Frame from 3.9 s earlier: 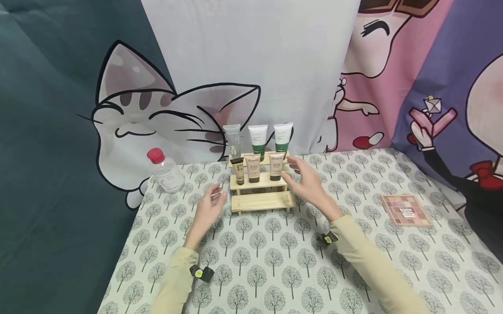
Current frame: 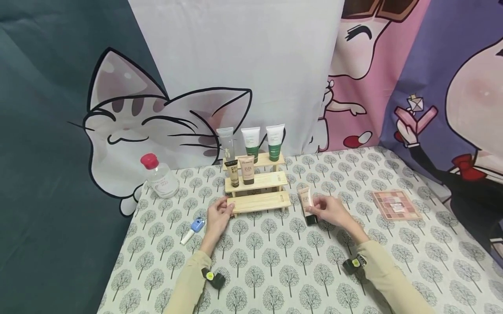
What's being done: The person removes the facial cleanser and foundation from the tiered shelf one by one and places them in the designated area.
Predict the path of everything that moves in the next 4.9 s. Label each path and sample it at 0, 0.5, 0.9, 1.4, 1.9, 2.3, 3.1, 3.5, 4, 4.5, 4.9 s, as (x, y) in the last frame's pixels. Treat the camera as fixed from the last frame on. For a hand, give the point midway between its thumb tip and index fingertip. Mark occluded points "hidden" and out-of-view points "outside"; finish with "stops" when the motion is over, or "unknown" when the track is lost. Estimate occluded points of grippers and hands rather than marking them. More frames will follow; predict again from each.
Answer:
beige BB cream tube: (248, 170) (248, 170) (248, 170) (248, 170) (248, 170) (248, 170) (253, 168) (264, 167) (283, 168) (301, 170) (312, 177)
right hand: (309, 210) (314, 211) (309, 193) (278, 168) (253, 167) (249, 171) (255, 170) (266, 169) (284, 170) (302, 174) (313, 179)

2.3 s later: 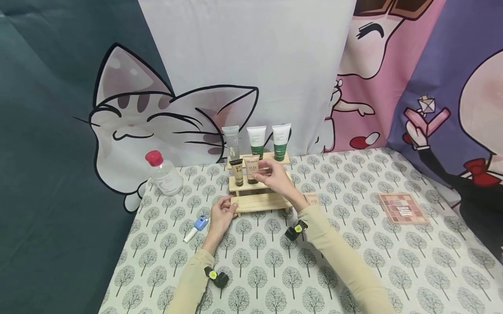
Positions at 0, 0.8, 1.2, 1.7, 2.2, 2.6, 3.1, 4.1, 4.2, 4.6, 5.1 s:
beige BB cream tube: (252, 169) (258, 167) (269, 166) (289, 168) (307, 171) (318, 178) (328, 186) (335, 208) stops
right hand: (254, 171) (260, 170) (271, 169) (290, 170) (308, 175) (319, 180) (330, 188) (337, 209) (338, 209) (344, 200) (322, 175)

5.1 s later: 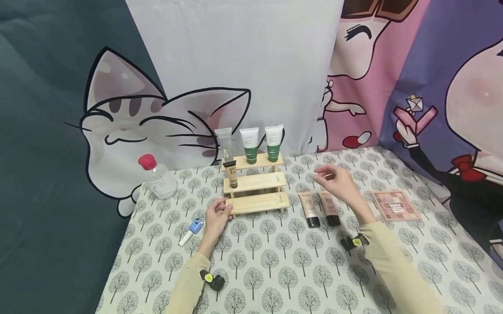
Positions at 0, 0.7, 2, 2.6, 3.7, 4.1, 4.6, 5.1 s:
small tan and black foundation tube: (232, 174) (232, 174) (232, 174) (235, 173) (270, 178) (284, 183) (307, 187) (328, 189)
right hand: (315, 174) (270, 164) (232, 175) (235, 174) (270, 179) (285, 183) (309, 187) (330, 189)

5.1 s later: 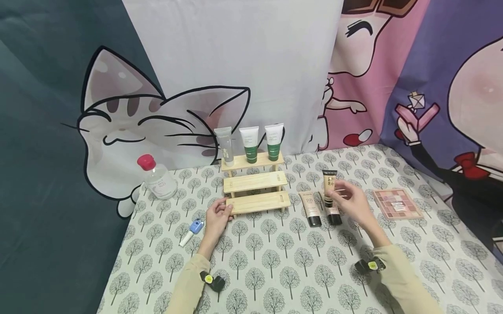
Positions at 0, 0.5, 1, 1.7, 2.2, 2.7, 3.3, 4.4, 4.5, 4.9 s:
small tan and black foundation tube: (329, 188) (344, 196) (349, 204) stops
white and green facial cleanser tube: (274, 142) (274, 142) (274, 142) (274, 142) (274, 142) (274, 142) (274, 142) (275, 142) (278, 141) (294, 137)
right hand: (331, 188) (344, 195) (350, 202) (349, 204) (351, 194) (333, 171) (295, 148) (278, 146) (281, 144) (296, 142)

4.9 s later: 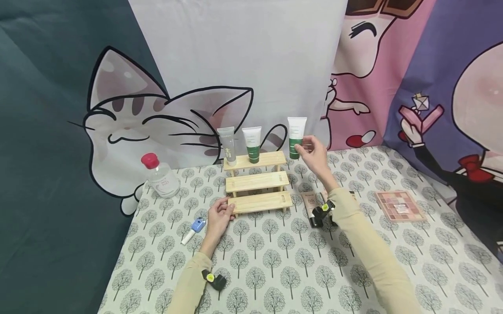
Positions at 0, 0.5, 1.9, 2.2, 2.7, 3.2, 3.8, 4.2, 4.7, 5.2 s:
white and green facial cleanser tube: (296, 138) (301, 151) (302, 172) stops
right hand: (299, 143) (305, 156) (307, 173) (308, 171) (306, 162) (294, 155) (270, 151) (258, 150) stops

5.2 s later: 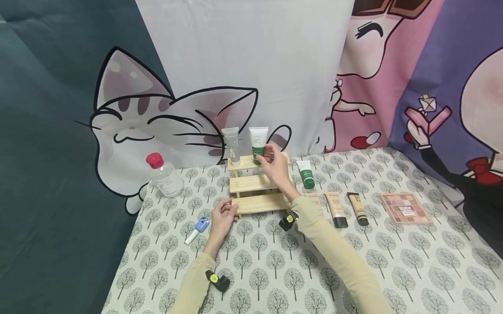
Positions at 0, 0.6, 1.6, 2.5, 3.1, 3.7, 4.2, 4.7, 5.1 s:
white and green facial cleanser tube: (259, 145) (273, 143) (312, 144) (326, 162) (325, 173) (326, 174) stops
right hand: (259, 152) (272, 149) (312, 152) (328, 171) (329, 178) (331, 177) (331, 165) (315, 153) (295, 148)

